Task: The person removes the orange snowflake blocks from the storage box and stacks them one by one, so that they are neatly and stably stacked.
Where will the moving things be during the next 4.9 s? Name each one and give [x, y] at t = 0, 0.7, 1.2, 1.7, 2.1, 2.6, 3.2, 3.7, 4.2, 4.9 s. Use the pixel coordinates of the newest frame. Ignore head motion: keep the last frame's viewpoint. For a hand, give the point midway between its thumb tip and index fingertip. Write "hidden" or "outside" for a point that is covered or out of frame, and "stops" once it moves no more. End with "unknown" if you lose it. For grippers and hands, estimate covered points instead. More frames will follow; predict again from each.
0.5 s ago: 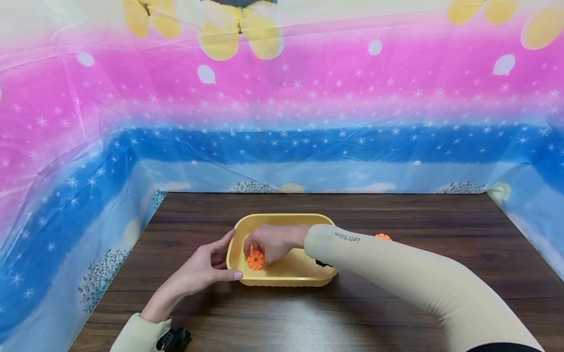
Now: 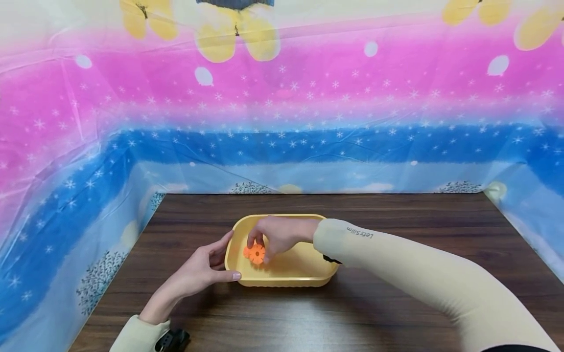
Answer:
orange snowflake block: [257, 254] [268, 250] [278, 249] [294, 243] [314, 239] [340, 237] [370, 234] [381, 236] [381, 239] [380, 241]
right hand: [254, 253] [264, 250] [273, 248] [287, 242] [306, 237] [330, 237] [359, 232] [369, 234] stops

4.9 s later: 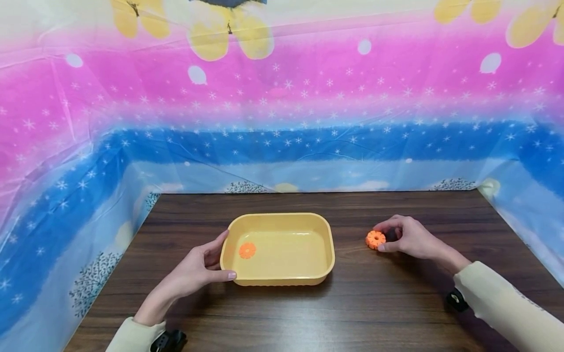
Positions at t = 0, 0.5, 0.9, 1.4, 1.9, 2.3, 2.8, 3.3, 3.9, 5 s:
right hand: [366, 235] [367, 236] [367, 235] [359, 226] [319, 229] [282, 236] [253, 240] [244, 244] [244, 246] [245, 249]

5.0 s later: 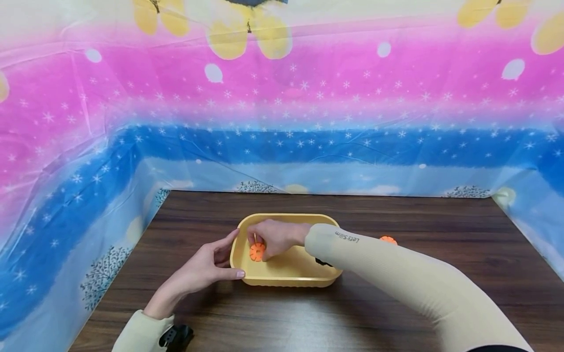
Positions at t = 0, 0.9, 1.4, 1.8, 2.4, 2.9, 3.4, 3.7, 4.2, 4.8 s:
orange snowflake block: [257, 252] [259, 253] [260, 254] [261, 250] [273, 248] [292, 243] [317, 239] [337, 238] [371, 240] [388, 241]
right hand: [254, 249] [255, 252] [256, 252] [258, 249] [268, 247] [286, 241] [310, 237] [329, 236] [361, 237] [378, 238]

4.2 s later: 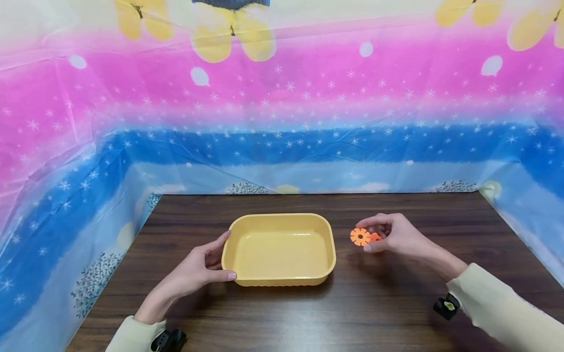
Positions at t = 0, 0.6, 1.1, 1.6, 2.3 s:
orange snowflake block: [360, 237] [378, 237] stops
right hand: [351, 234] [368, 235] stops

